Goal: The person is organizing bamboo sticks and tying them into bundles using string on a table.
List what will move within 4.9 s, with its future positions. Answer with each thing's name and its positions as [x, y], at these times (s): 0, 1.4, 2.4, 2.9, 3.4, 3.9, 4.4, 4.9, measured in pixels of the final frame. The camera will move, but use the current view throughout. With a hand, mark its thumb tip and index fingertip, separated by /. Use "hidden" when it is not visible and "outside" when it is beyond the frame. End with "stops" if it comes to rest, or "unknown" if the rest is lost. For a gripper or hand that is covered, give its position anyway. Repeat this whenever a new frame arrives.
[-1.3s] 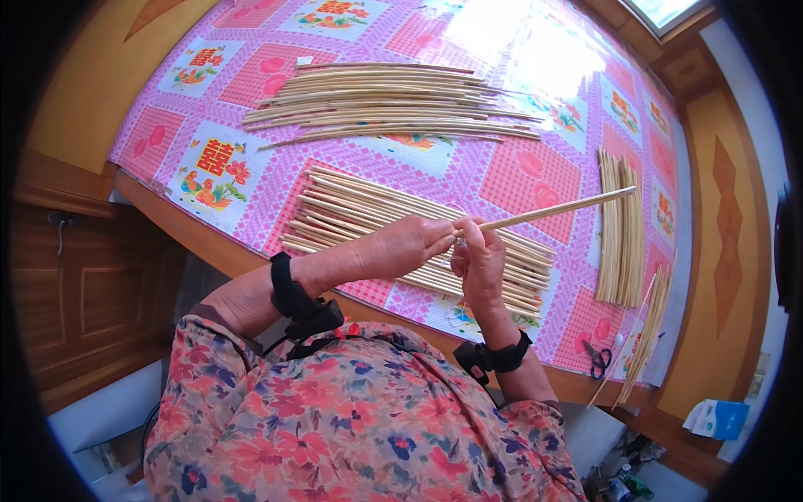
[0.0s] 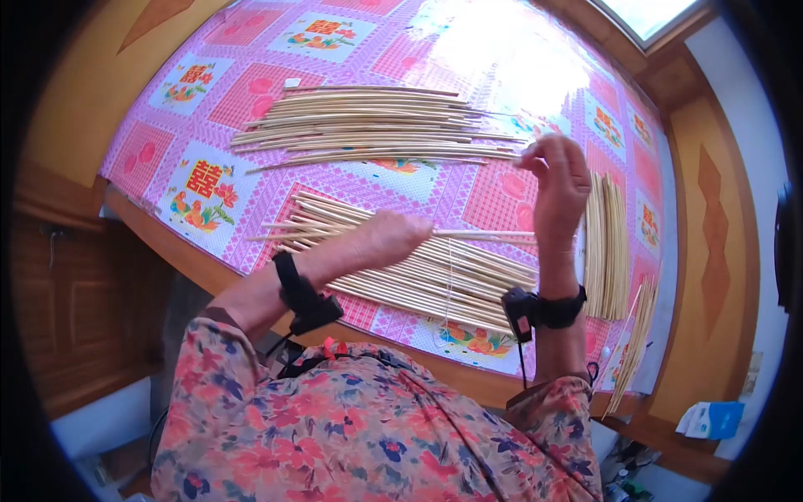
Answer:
white string: [450, 257] [438, 219] [484, 157] [478, 145] [481, 154] [482, 153] [476, 147] [477, 177]
pair of bamboo sticks: [424, 233] [413, 196] [419, 203] [415, 213] [412, 219] [416, 213] [413, 217] [420, 221]
left hand: [417, 233]/[413, 233] [431, 206]/[426, 206] [431, 209]/[424, 208] [427, 216]/[419, 215] [420, 218]/[414, 217] [429, 223]/[434, 217] [424, 235]/[433, 219] [424, 234]/[432, 216]
right hand: [553, 141]/[543, 144] [452, 200]/[455, 197] [444, 206]/[446, 204] [480, 148]/[477, 152] [475, 153]/[476, 159] [471, 149]/[469, 154] [463, 144]/[458, 146] [463, 187]/[461, 188]

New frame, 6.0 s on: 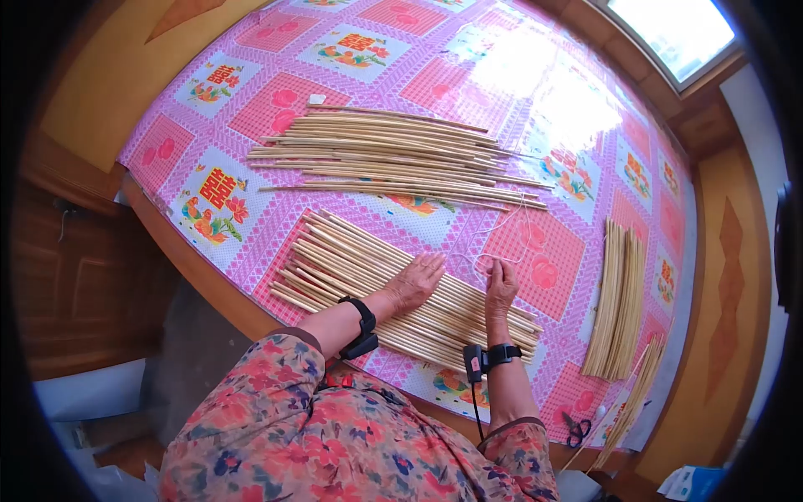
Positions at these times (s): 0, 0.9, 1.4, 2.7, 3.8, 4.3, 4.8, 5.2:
white string: [499, 245] [464, 267] stops
thin dark-tipped bamboo stick: [391, 191] [391, 191] [391, 191] [391, 191] [391, 191] [391, 191] [366, 189] [359, 188]
thin bamboo stick: hidden hidden hidden hidden hidden [431, 204] [414, 201] [408, 202]
left hand: [433, 281]/[441, 264] [434, 280]/[444, 265] [431, 282]/[438, 262] [396, 259]/[408, 239] [398, 260]/[409, 241] unknown
right hand: [495, 260]/[491, 259] [581, 192]/[576, 183] [473, 232]/[473, 229] [474, 186]/[473, 183] [471, 202]/[469, 198] [462, 206]/[461, 206] [457, 210]/[459, 207] [442, 207]/[441, 202]

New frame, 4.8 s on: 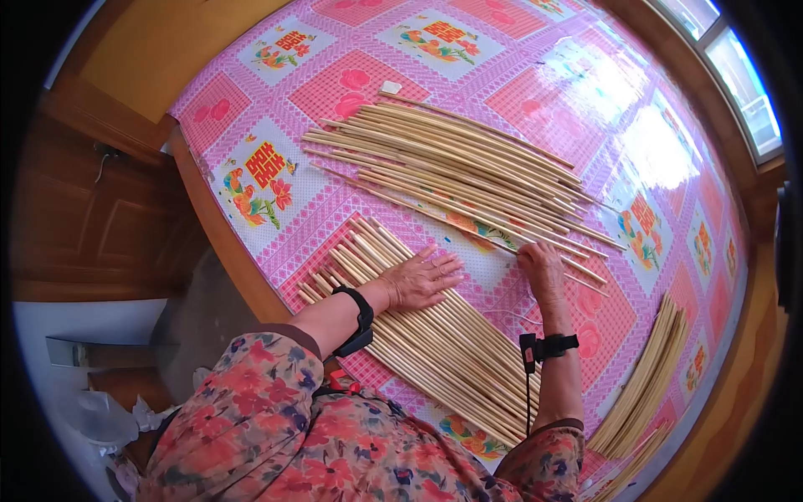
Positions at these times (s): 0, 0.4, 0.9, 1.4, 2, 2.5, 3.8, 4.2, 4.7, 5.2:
thin dark-tipped bamboo stick: [427, 213] [419, 209] [388, 209] [394, 218] stops
thin bamboo stick: [477, 232] [471, 232] [437, 232] [418, 236] stops
pointed bamboo stick: hidden hidden hidden hidden hidden [500, 198] [503, 236] [491, 252] stops
right hand: [521, 254]/[524, 252] [505, 246]/[506, 241] [458, 238]/[456, 232] [502, 235]/[499, 225] [553, 220]/[549, 210] [560, 223]/[561, 217] [523, 245]/[521, 240] [514, 236]/[511, 231] [511, 221]/[512, 219] [500, 228]/[499, 224]

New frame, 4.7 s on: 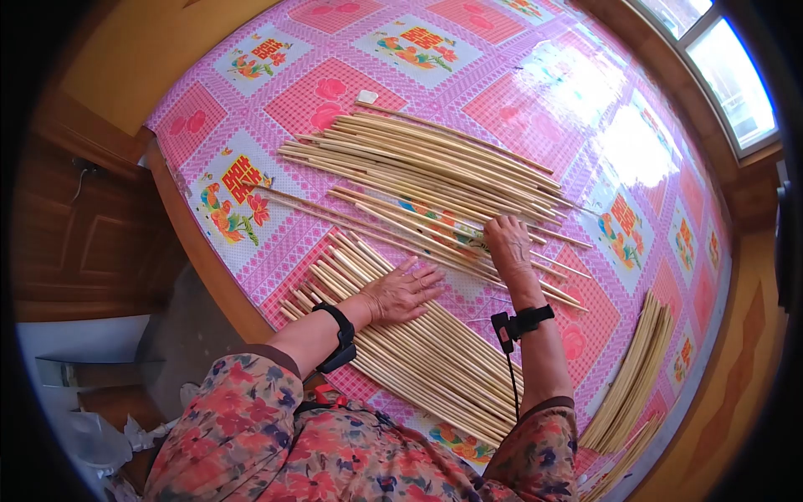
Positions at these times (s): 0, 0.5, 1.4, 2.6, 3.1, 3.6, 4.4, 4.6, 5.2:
long pale bamboo stick: hidden hidden hidden hidden hidden hidden hidden [448, 191] [477, 213]
long pale bamboo stick: hidden hidden hidden hidden hidden hidden hidden [452, 187] [477, 207]
right hand: [491, 230]/[492, 228] [481, 238]/[479, 234] [490, 210]/[487, 205] [489, 227]/[485, 217] [504, 217]/[507, 213] [491, 222]/[492, 219] [467, 203]/[468, 200] [464, 204]/[467, 202] [516, 250]/[519, 242]

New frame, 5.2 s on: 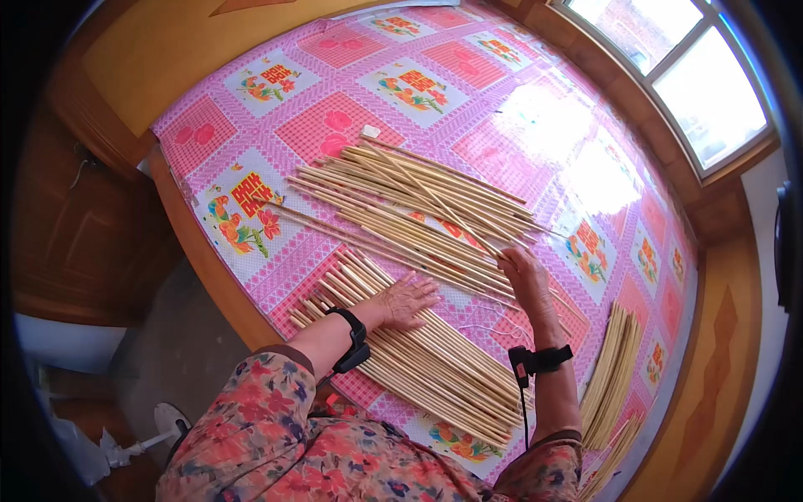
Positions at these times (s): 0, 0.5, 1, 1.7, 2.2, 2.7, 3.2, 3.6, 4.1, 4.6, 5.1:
long pale bamboo stick: [470, 231] [460, 320] [454, 379] [446, 375] [436, 345] [448, 356] [449, 357] [446, 342] [424, 323] [425, 303] [419, 292]
long pale bamboo stick: [470, 226] [472, 323] [458, 387] [451, 380] [434, 348] [452, 359] [456, 359] [452, 343] [426, 320] [432, 301] [458, 271]
left hand: [423, 318]/[439, 295] [450, 298]/[467, 297] [411, 335]/[423, 335] [391, 337]/[402, 335] [410, 325]/[423, 327] [414, 316]/[422, 319] [402, 309]/[411, 308] [391, 293]/[397, 293] [388, 287]/[394, 284] [393, 273]/[399, 269] [387, 266]/[395, 266]
right hand: [502, 258]/[504, 253] [493, 363]/[483, 370] [489, 412]/[496, 406] [510, 400]/[503, 390] [512, 403]/[505, 393] [515, 406]/[510, 394] [506, 392]/[499, 380] [510, 380]/[504, 368] [507, 373]/[501, 363] [465, 320]/[467, 313] [471, 279]/[471, 276]

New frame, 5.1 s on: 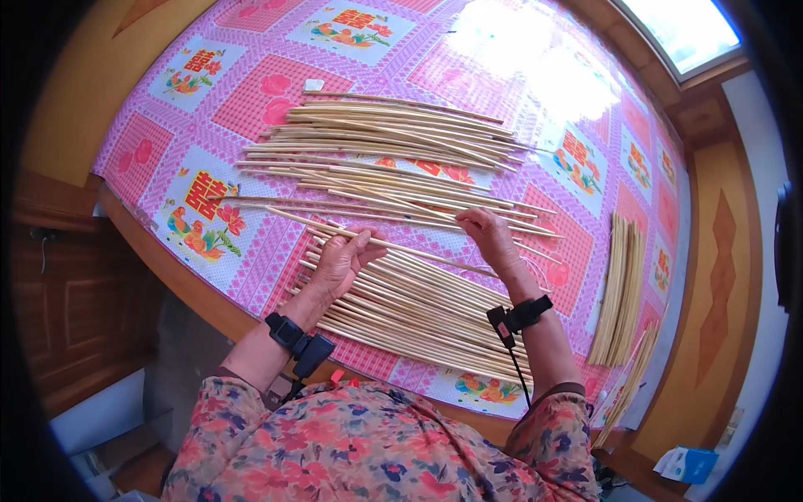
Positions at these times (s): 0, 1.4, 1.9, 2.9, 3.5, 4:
long pale bamboo stick: [445, 217] [429, 200] stops
left hand: [366, 230]/[375, 228] [382, 241]/[390, 237] [388, 242]/[394, 240] stops
right hand: [462, 221]/[461, 217] [449, 167]/[442, 161] [443, 171]/[439, 162] [440, 151]/[434, 136] [443, 171]/[436, 158] [473, 138]/[469, 134]

